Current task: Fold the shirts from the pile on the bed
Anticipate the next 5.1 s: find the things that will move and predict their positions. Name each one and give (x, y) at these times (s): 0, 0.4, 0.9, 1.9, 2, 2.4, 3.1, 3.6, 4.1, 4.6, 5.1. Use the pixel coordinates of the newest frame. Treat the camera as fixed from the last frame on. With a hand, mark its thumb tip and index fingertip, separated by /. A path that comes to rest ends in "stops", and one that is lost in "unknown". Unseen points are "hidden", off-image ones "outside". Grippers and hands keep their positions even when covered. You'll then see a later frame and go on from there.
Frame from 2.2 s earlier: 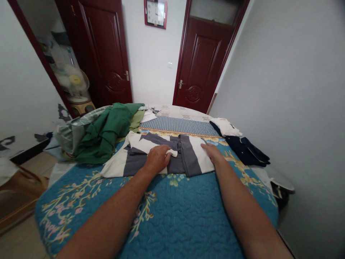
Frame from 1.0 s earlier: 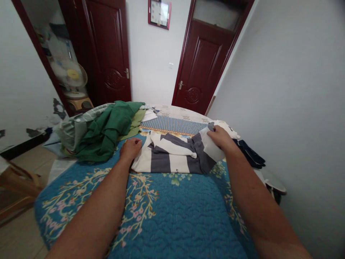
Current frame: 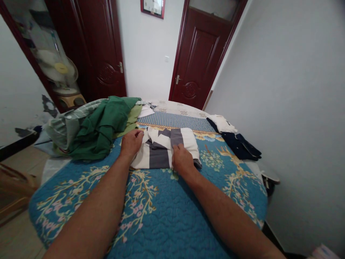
left hand: (142, 133)/(144, 134) (167, 146)/(169, 143) (171, 153)/(171, 145) (178, 158)/(179, 148) (177, 157)/(178, 147) (175, 154)/(175, 145) (178, 159)/(172, 146) (178, 159)/(172, 145) (176, 151)/(175, 143) (183, 138)/(178, 133) (183, 135)/(181, 130)
right hand: (175, 154)/(173, 152) (173, 160)/(172, 157) (193, 154)/(191, 155) (193, 144)/(191, 136) (185, 144)/(185, 134) (180, 143)/(185, 137) (181, 134)/(187, 134) (185, 141)/(187, 136) (186, 159)/(191, 148) stops

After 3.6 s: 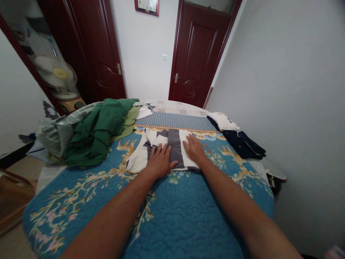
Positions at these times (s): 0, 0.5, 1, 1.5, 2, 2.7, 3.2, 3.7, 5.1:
gray and white striped shirt: (164, 149) (165, 149) (164, 148) (164, 147) (166, 148) (165, 153) (163, 149) (147, 152) (149, 148)
left hand: (177, 162)/(171, 147) (174, 153)/(173, 145) (182, 139)/(177, 133) (182, 136)/(179, 130) (175, 165)/(177, 154) (137, 148)/(135, 148) (139, 152)/(137, 153) (131, 141)/(136, 150) (142, 152)/(136, 158)
right hand: (184, 141)/(186, 137) (186, 161)/(190, 149) (185, 160)/(189, 147) (185, 159)/(189, 147) (186, 159)/(191, 147) (192, 147)/(192, 147) (181, 133)/(183, 133) (144, 138)/(146, 134) (153, 167)/(147, 162)

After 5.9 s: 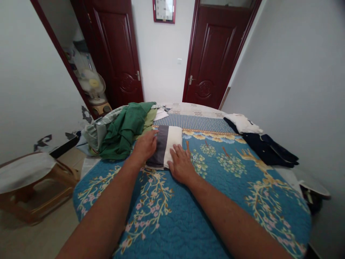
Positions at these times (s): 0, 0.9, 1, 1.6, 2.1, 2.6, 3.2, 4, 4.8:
gray and white striped shirt: (165, 146) (167, 148) (166, 147) (167, 146) (167, 144) (171, 144) (195, 156) (200, 152) (190, 163)
left hand: (157, 139)/(160, 133) (172, 130)/(172, 127) (171, 131)/(170, 127) (149, 159)/(159, 153) (162, 168)/(167, 157) (166, 160)/(168, 154) (167, 157)/(177, 145) (173, 148)/(175, 140) (170, 144)/(169, 146)
right hand: (170, 160)/(169, 149) (167, 162)/(168, 149) (167, 163)/(168, 149) (175, 171)/(168, 157) (175, 163)/(171, 158) (173, 159)/(170, 155) (213, 163)/(206, 156) (220, 151)/(215, 148) (217, 150)/(216, 144)

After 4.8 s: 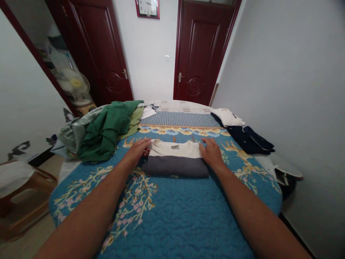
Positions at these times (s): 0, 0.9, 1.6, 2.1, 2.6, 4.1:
left hand: (153, 142)/(153, 144) (159, 149)/(159, 145) (162, 145)/(158, 147) (161, 144)/(158, 146) (166, 152)/(168, 148) (171, 155)/(167, 142)
right hand: (201, 144)/(201, 139) (202, 144)/(202, 145) (201, 143)/(201, 146) (201, 145)/(201, 148) (187, 153)/(188, 145) (182, 155)/(186, 145)

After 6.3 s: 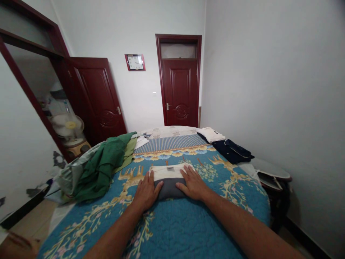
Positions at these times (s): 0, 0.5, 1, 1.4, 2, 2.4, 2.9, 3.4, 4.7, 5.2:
gray and white striped shirt: (171, 181) (169, 182) (169, 181) (171, 182) (170, 180) (168, 180) (170, 179) (198, 168) (209, 131) (209, 132)
left hand: (160, 182)/(152, 171) (157, 174)/(150, 168) (146, 173)/(144, 169) (148, 175)/(148, 178) (156, 172)/(154, 172) (156, 178)/(155, 170) (154, 176)/(155, 167) (159, 173)/(156, 172) (159, 174)/(157, 178) (158, 172)/(158, 177)
right hand: (175, 184)/(180, 170) (179, 184)/(181, 171) (186, 176)/(188, 167) (190, 170)/(192, 161) (189, 171)/(190, 161) (188, 171)/(190, 158) (191, 172)/(185, 167) (208, 155)/(204, 154) (214, 134)/(217, 132) unknown

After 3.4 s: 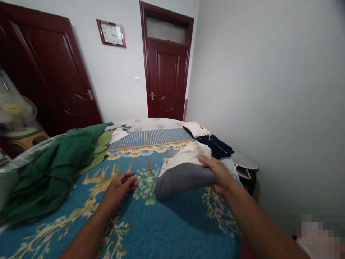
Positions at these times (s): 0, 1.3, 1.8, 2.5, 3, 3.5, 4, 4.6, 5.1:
gray and white striped shirt: (186, 171) (195, 127) stops
dark green shirt: (54, 169) (54, 169) (54, 169) (54, 169) (54, 169) (54, 169) (74, 155) (68, 164) (120, 180)
left hand: (139, 176)/(136, 175) (138, 177)/(137, 180) (138, 175)/(137, 180) (133, 174)/(134, 174) (63, 179)/(32, 187) (29, 187)/outside (47, 179)/(47, 177) (69, 189)/(69, 186) (143, 204)/(144, 202)
right hand: (197, 156)/(192, 154) (200, 130)/(203, 129) unknown

